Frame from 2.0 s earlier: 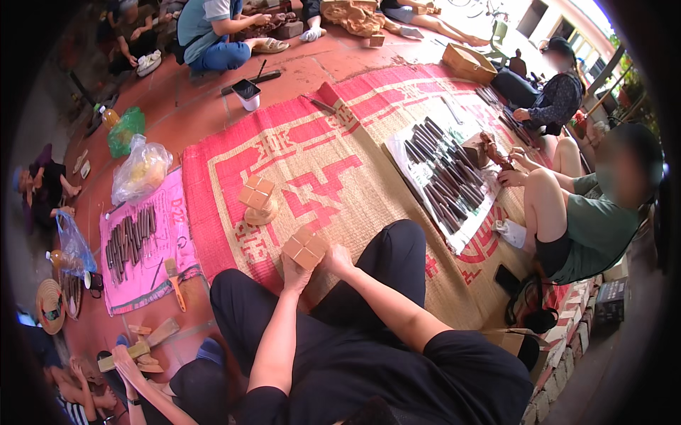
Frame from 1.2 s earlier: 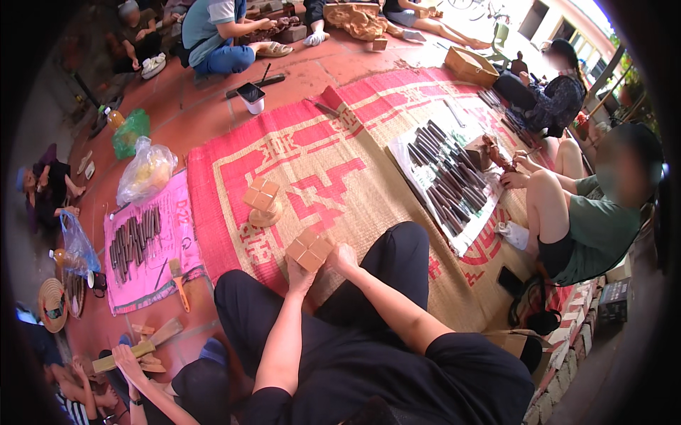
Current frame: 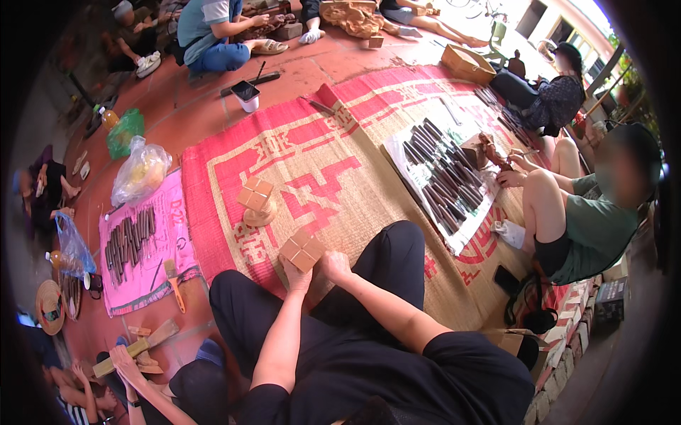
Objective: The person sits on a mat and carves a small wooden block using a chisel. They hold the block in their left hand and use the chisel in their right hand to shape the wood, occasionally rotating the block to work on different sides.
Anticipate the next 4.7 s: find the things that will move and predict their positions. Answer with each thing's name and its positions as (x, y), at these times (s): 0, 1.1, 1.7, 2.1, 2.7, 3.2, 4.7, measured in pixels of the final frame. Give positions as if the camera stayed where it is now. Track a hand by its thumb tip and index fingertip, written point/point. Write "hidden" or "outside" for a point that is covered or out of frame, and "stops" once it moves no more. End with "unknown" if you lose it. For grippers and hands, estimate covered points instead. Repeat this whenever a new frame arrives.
right hand: (324, 257)/(320, 251) (321, 253)/(320, 248) (322, 253)/(318, 247) (323, 250)/(316, 247) (323, 246)/(321, 245) (315, 240)/(311, 233) (309, 241)/(302, 234)

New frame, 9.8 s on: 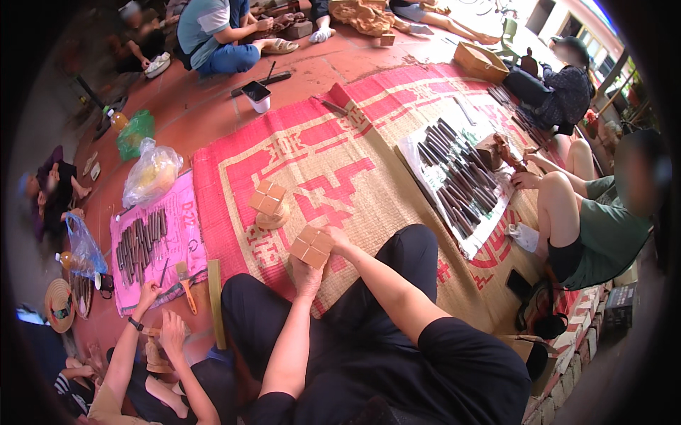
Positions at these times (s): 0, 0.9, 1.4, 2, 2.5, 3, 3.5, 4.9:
wooden carving with cross-grooved square base: (312, 246) (285, 256) (302, 256) (306, 250) (300, 252) stops
small folded piece of sandpaper: hidden (341, 240) (340, 243) (343, 244) (321, 261) (322, 259) (328, 257) hidden
left hand: (328, 253)/(314, 246) (303, 254)/(292, 242) (316, 259)/(304, 251) (317, 256)/(311, 247) (317, 260)/(312, 252) stops
right hand: (314, 238)/(314, 236) (346, 236)/(344, 234) (341, 242)/(343, 241) (344, 240)/(347, 234) (326, 260)/(319, 255) (326, 263)/(320, 257) (332, 261)/(325, 254) (327, 267)/(320, 262)

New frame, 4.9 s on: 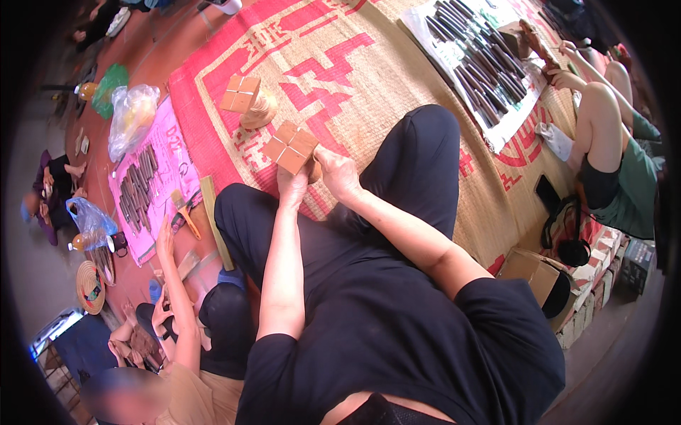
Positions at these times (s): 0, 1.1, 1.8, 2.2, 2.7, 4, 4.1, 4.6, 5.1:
wooden carving with cross-grooved square base: (291, 147) (294, 146) (294, 146) (292, 150) (301, 145) (304, 143) stops
left hand: (312, 157)/(307, 146) (313, 157)/(307, 146) (317, 158)/(311, 148) (314, 161)/(306, 151) (322, 153)/(305, 144) stops
right hand: (325, 160)/(316, 155) (331, 151)/(321, 143) (328, 150)/(320, 144) (323, 154)/(319, 154) (324, 138)/(313, 137) (308, 138)/(304, 132) (306, 141)/(303, 135) (313, 140)/(304, 131) (315, 141)/(311, 133)

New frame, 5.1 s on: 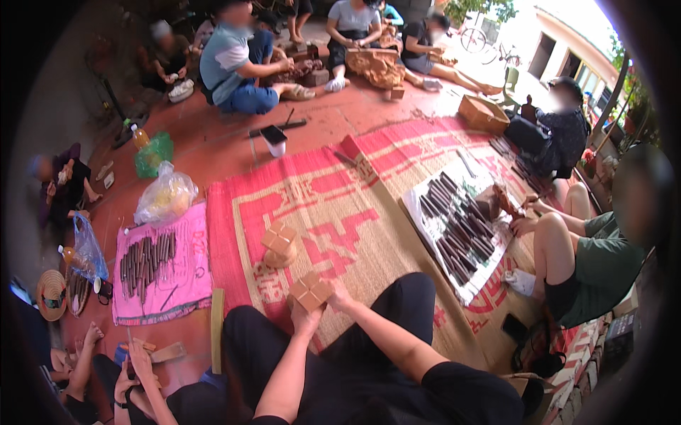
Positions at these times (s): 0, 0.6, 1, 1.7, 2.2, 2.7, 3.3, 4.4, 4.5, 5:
right hand: (319, 291)/(316, 284) (317, 282)/(315, 279) (317, 286)/(315, 284) (320, 292)/(313, 285) (317, 287)/(312, 282) (318, 291)/(314, 285) (326, 292)/(318, 286) (329, 305)/(333, 305) stops

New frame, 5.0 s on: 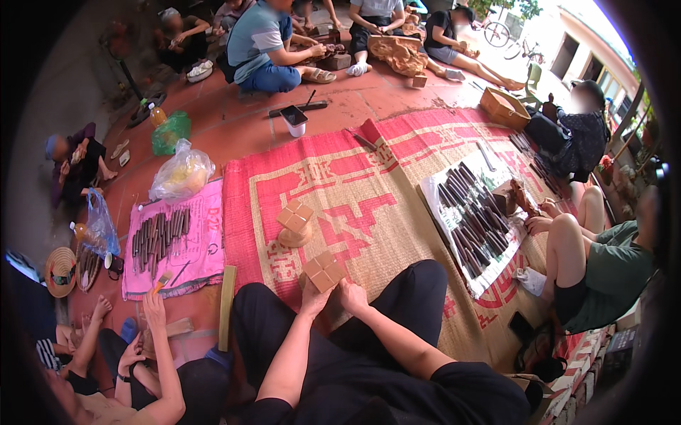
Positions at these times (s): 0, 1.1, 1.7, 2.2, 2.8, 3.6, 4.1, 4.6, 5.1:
left hand: (335, 284)/(326, 272) (332, 281)/(327, 275) (332, 281)/(328, 275) (334, 283)/(326, 272) (337, 279)/(328, 267) (335, 278)/(327, 266) (337, 277)/(328, 261) stops
right hand: (343, 291)/(343, 285) (336, 296)/(341, 281) (335, 296)/(339, 287) (343, 293)/(345, 280) (340, 285)/(341, 280) (341, 288)/(343, 279) (345, 277)/(348, 278) stops

